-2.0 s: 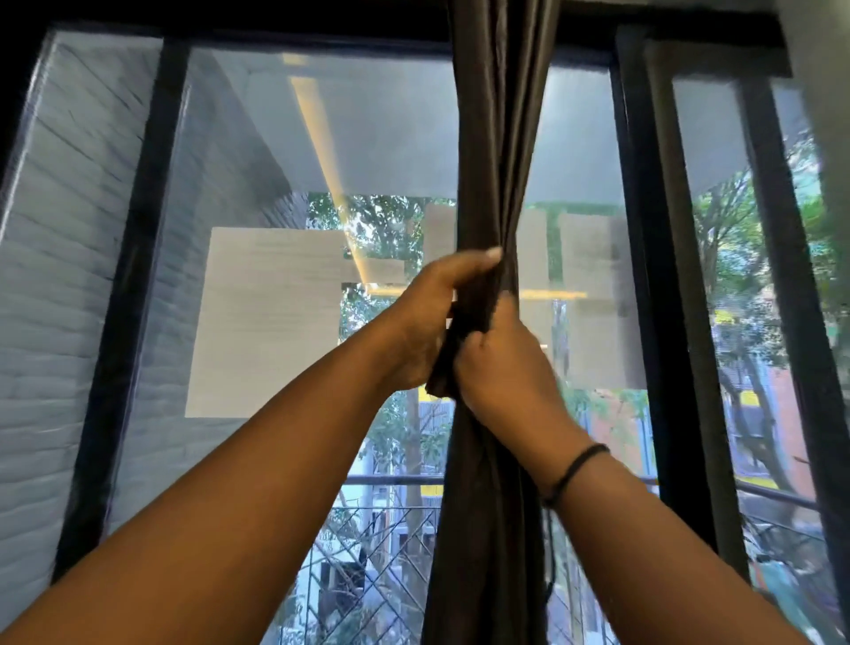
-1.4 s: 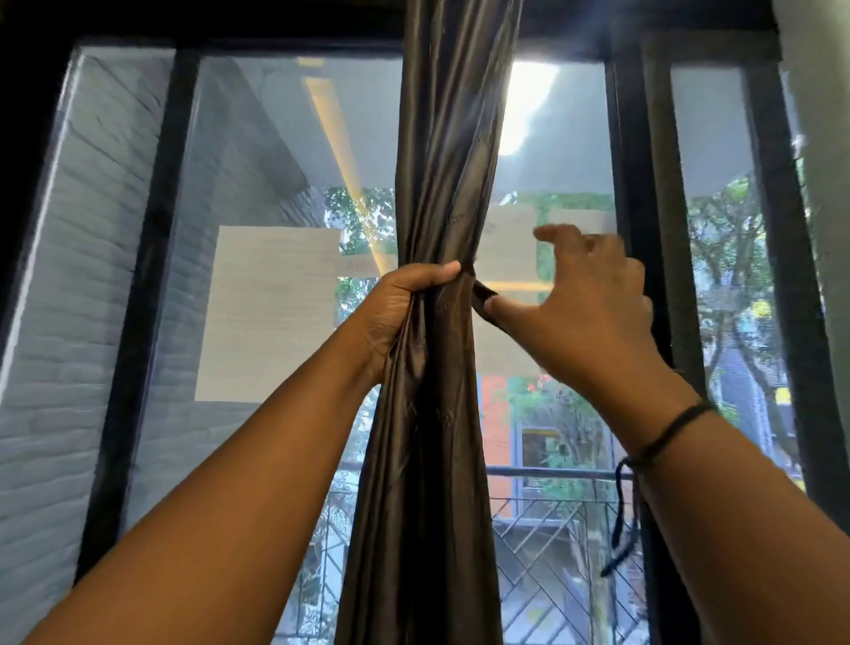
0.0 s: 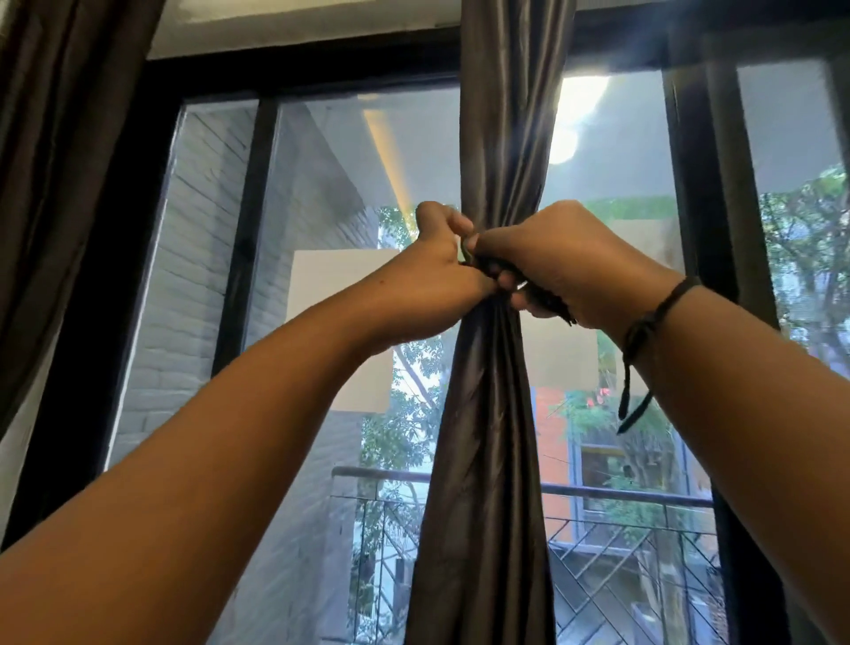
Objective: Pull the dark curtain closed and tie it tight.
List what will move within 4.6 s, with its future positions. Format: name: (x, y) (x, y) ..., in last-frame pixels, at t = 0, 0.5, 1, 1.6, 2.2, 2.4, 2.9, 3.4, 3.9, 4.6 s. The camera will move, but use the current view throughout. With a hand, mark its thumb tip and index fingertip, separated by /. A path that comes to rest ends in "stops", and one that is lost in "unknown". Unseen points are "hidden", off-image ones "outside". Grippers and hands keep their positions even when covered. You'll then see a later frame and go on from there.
dark brown curtain: (491, 359) (476, 362) (458, 426) (495, 374) (552, 383) (549, 396) (517, 380) (503, 359) (487, 364) (508, 400)
dark brown curtain tie: (511, 273) (495, 305) (445, 271) (493, 286) (536, 294) (525, 308) (505, 283) (501, 290) (487, 260) (492, 289)
left hand: (492, 273)/(476, 230) (446, 307)/(481, 287) (481, 326)/(519, 301) (490, 312)/(495, 267) (536, 306)/(524, 287) (521, 306)/(504, 288) (491, 281)/(475, 284) (484, 296)/(483, 285) (487, 261)/(476, 275) (499, 259)/(507, 254)
right hand: (475, 248)/(495, 272) (488, 268)/(470, 291) (452, 293)/(445, 293) (493, 296)/(493, 309) (522, 310)/(536, 290) (526, 307)/(526, 252) (503, 284)/(508, 254) (506, 290)/(502, 273) (480, 267)/(500, 243) (491, 303)/(487, 265)

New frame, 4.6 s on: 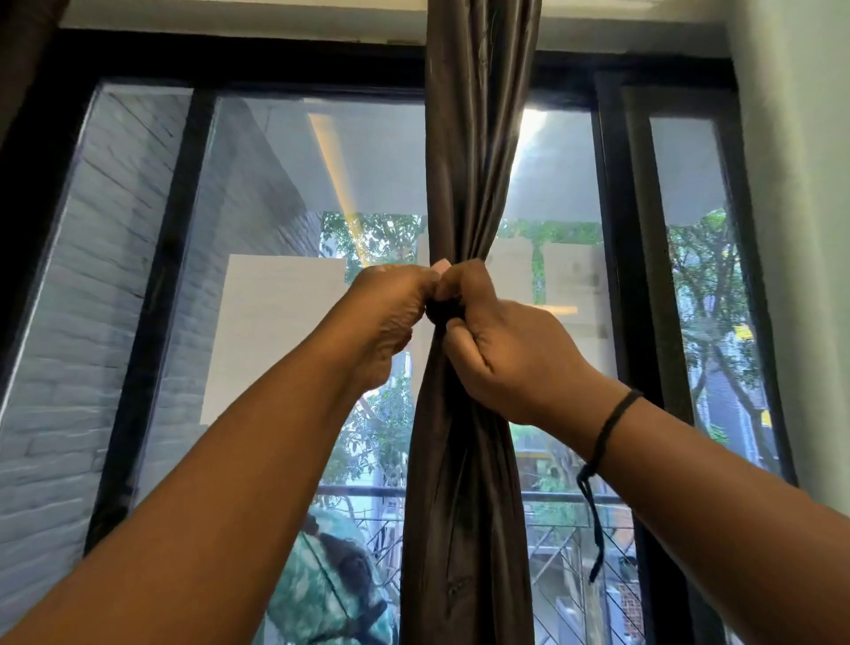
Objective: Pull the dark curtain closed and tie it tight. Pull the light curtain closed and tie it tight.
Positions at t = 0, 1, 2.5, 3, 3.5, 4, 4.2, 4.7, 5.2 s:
dark brown curtain: (458, 419) (420, 475) (480, 461) (485, 511) (450, 541) outside (641, 77) stops
dark brown curtain tie: (444, 309) (445, 326) (462, 331) (462, 331) (462, 331) hidden hidden hidden hidden
pale green curtain: (800, 253) (800, 253) (800, 253) (800, 253) (800, 253) (800, 253) (800, 253) (800, 253) outside
left hand: (451, 280)/(459, 276) (357, 255)/(378, 262) (451, 406)/(469, 430) (378, 421)/(388, 416) (370, 462)/(372, 455) outside/(380, 641) outside outside outside
right hand: (445, 324)/(440, 287) (421, 384)/(421, 389) (511, 452)/(517, 449) (588, 463)/(577, 469) (507, 507)/(510, 508) outside outside unknown

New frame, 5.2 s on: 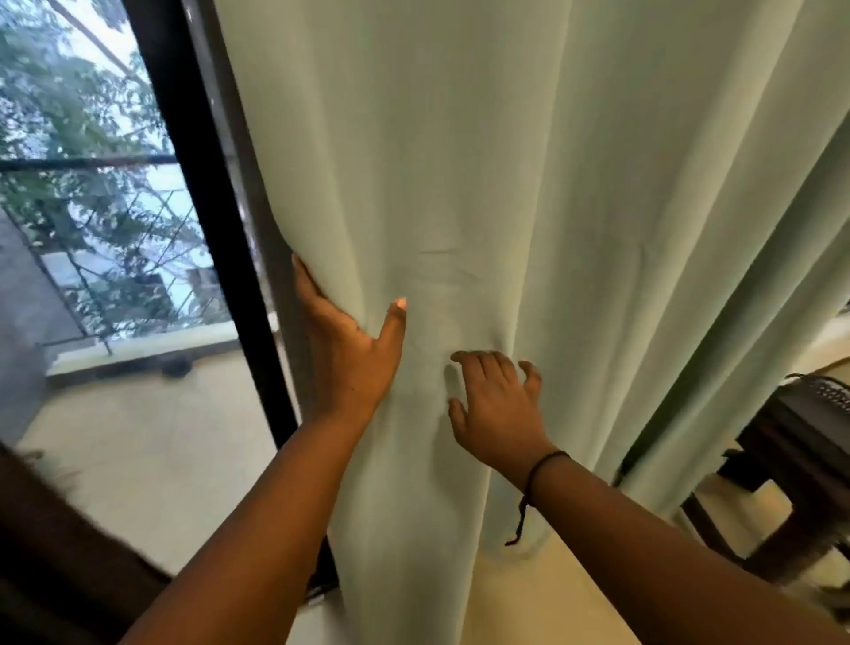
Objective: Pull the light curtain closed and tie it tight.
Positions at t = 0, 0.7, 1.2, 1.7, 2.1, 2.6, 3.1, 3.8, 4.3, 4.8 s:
pale green curtain: (505, 253) outside outside outside outside outside outside outside outside outside
left hand: (402, 300)/(296, 260) outside unknown
right hand: (454, 403)/(455, 359) outside outside outside outside outside unknown

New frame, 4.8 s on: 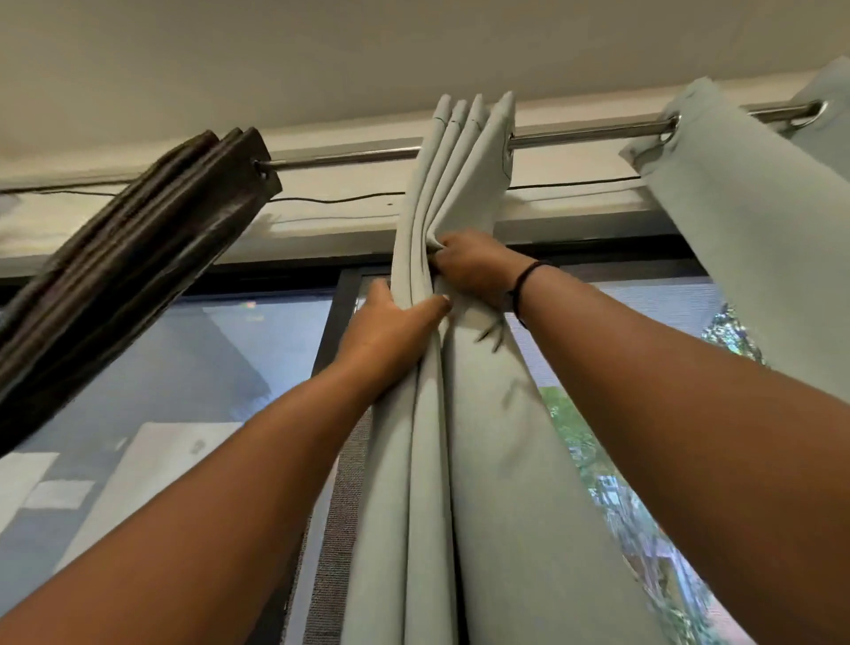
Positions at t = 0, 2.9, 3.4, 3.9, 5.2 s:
pale green curtain: (458, 386) hidden hidden outside hidden

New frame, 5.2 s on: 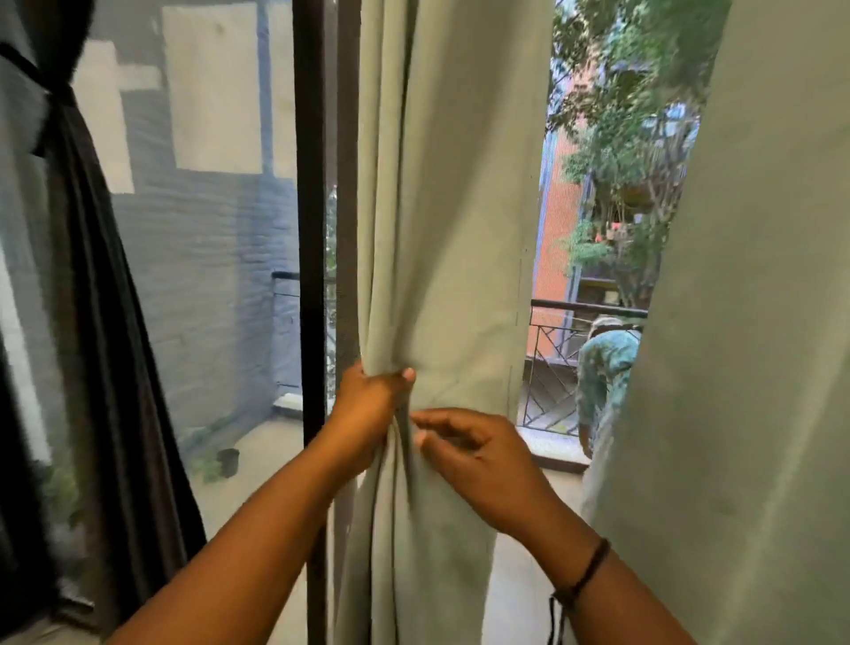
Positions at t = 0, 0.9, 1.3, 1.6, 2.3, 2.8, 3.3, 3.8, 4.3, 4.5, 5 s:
pale green curtain: (438, 319) (375, 299) (401, 294) (413, 287) (422, 297) (389, 300) (404, 303) (413, 293) (417, 304) (426, 306) (400, 304)
pale green curtain tie: hidden hidden hidden (331, 510) (331, 510) (331, 510) (348, 422) (347, 412) (433, 491) (480, 534) (443, 455)
left hand: (410, 373)/(410, 359) (342, 337)/(335, 327) (372, 358)/(367, 329) (408, 367)/(409, 355) (423, 373)/(405, 333) (384, 408)/(353, 342) (332, 407)/(325, 418) (314, 396)/(328, 391) (410, 395)/(416, 378) (394, 382)/(424, 389) (394, 444)/(420, 415)
right hand: (412, 436)/(404, 413) (387, 361)/(412, 337) (392, 353)/(384, 344) (420, 329)/(399, 335) (413, 353)/(398, 359) (363, 364)/(371, 348) (370, 361)/(386, 352) (369, 383)/(383, 366) (386, 406)/(373, 388) (385, 400)/(385, 382) (392, 391)/(390, 379)

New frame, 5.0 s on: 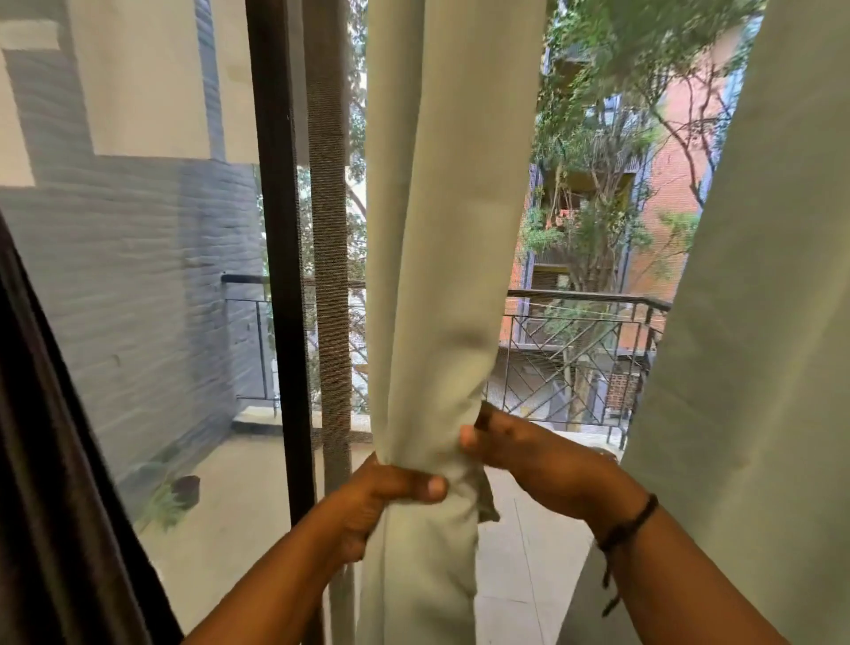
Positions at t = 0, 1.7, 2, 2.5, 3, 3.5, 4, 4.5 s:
pale green curtain: (432, 319) (437, 330) (496, 332) (491, 332) (450, 337) (472, 338) (480, 350) (495, 346)
pale green curtain tie: (486, 497) (416, 452) (487, 494) (459, 460) (431, 489) (456, 469) (462, 459) (480, 461)
left hand: (449, 511)/(464, 458) (373, 437)/(387, 422) (486, 459)/(489, 460) (417, 418)/(444, 429) (439, 467)/(452, 484) (428, 432)/(460, 439) (482, 455)/(445, 423) (502, 470)/(459, 433)
right hand: (447, 443)/(426, 418) (412, 425)/(458, 454) (433, 396)/(457, 416) (445, 412)/(439, 415) (454, 468)/(438, 431) (496, 456)/(505, 484) (452, 488)/(466, 453) (478, 496)/(486, 506)

